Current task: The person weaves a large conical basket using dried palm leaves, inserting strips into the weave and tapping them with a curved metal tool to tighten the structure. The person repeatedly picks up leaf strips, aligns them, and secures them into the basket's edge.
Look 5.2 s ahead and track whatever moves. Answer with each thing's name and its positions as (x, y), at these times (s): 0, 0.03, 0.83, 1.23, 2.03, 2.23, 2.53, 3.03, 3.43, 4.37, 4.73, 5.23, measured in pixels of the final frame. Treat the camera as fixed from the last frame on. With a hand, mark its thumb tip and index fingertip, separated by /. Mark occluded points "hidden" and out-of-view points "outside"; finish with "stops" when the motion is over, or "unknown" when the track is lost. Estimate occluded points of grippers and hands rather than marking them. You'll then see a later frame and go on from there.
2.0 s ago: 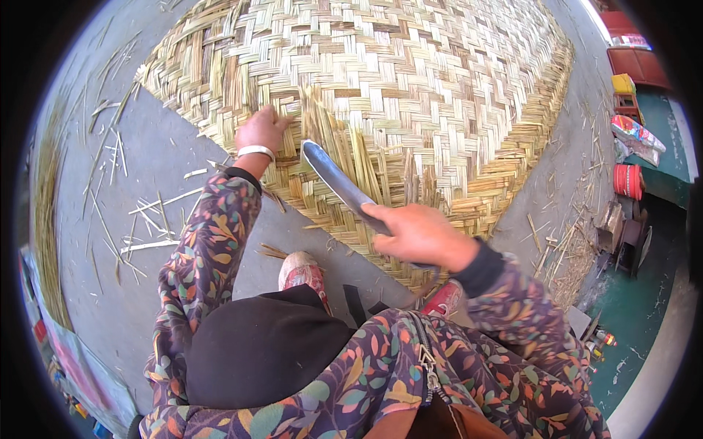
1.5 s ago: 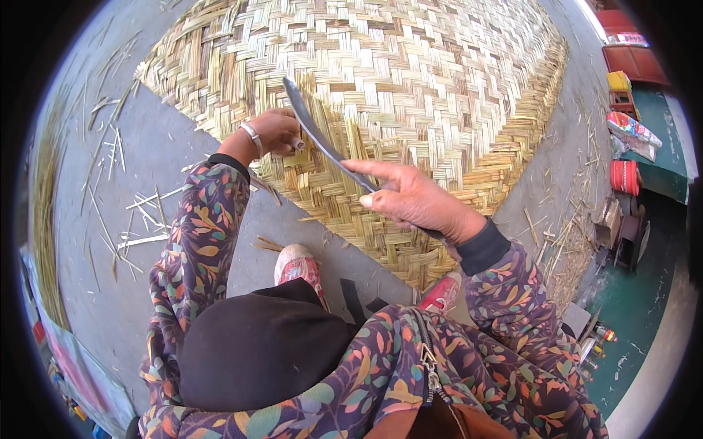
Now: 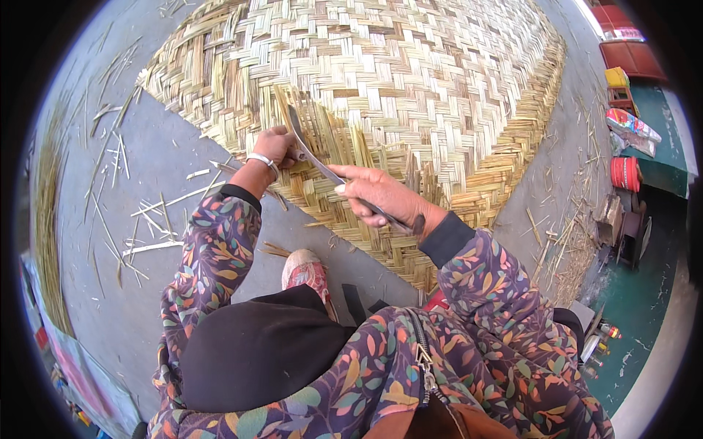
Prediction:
curved metal weaving tool: (335, 178) (335, 176) (331, 158) (330, 158) (320, 151) (320, 150) (320, 150) (377, 189) (379, 174) (350, 164) (342, 172) (328, 160)
left hand: (299, 131)/(296, 139) (297, 133)/(297, 139) (292, 129)/(291, 136) (292, 120)/(292, 130) (301, 137)/(298, 145) (300, 124)/(296, 130) (310, 141)/(289, 146) (305, 126)/(282, 133) (317, 129)/(316, 132) (304, 120)/(307, 129) (306, 117)/(309, 129) (306, 130)/(301, 138)
right hand: (340, 199)/(324, 178) (339, 195)/(325, 175) (339, 177)/(336, 165) (337, 175)/(334, 163) (322, 174)/(322, 152) (323, 174)/(323, 152) (326, 173)/(326, 156) (395, 217)/(384, 189) (394, 196)/(369, 169) (359, 186)/(353, 173) (347, 198)/(345, 174) (334, 185)/(332, 160)

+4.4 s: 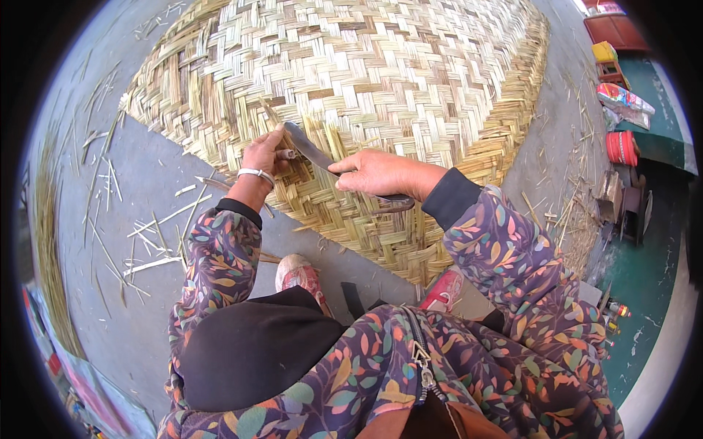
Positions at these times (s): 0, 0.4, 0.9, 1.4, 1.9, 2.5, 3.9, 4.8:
curved metal weaving tool: (328, 165) (323, 173) (309, 163) (311, 159) (312, 159) (310, 160) (329, 166) (384, 181)
left hand: (281, 126)/(286, 134) (284, 123)/(289, 134) (285, 135)/(281, 144) (289, 128)/(288, 141) (291, 128)/(285, 144) (288, 133)/(283, 143) (297, 150)/(271, 158) (305, 131)/(304, 131)
right hand: (339, 186)/(334, 174) (330, 199)/(327, 175) (316, 188)/(313, 162) (318, 180)/(312, 154) (318, 182)/(313, 156) (317, 184)/(313, 156) (343, 196)/(334, 169) (399, 210)/(378, 178)

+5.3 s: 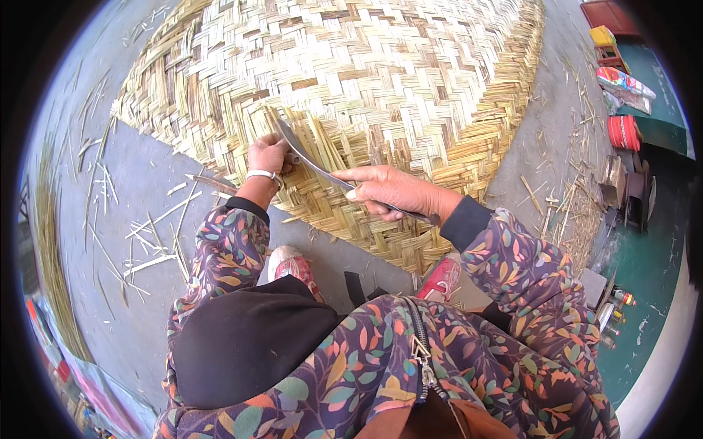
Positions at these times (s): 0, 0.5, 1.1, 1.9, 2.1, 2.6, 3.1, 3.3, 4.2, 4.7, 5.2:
curved metal weaving tool: (337, 180) (341, 176) (335, 165) (322, 169) (322, 169) (324, 167) (390, 201) (400, 180) (374, 184) (359, 186) (346, 176)
left hand: (290, 136)/(291, 140) (288, 137)/(292, 142) (282, 126)/(286, 136) (290, 132)/(285, 143) (288, 139)/(286, 150) (294, 133)/(284, 147) (299, 140)/(278, 147) (292, 130)/(278, 137) (323, 152)/(315, 156) (310, 158)/(311, 157) (307, 136)/(306, 149)
right hand: (352, 196)/(336, 177) (356, 188)/(336, 174) (343, 188)/(337, 168) (330, 193)/(329, 173) (332, 194)/(324, 166) (333, 194)/(331, 174) (407, 232)/(393, 202) (418, 214)/(399, 177) (396, 211)/(371, 181) (369, 207)/(355, 185) (355, 201)/(346, 175)

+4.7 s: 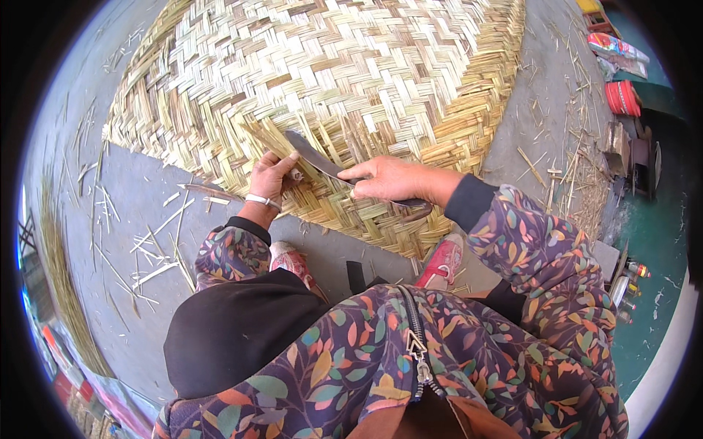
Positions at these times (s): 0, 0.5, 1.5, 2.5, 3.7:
curved metal weaving tool: (342, 175) (331, 167) (328, 163) (401, 176) (363, 206)
left hand: (294, 153)/(295, 152) (288, 132)/(290, 145) (290, 140)/(293, 147) (300, 147)/(298, 143) (312, 156)/(308, 157)
right hand: (352, 194)/(339, 174) (342, 190)/(331, 166) (340, 189)/(327, 162) (426, 212)/(405, 177) (399, 233)/(370, 211)

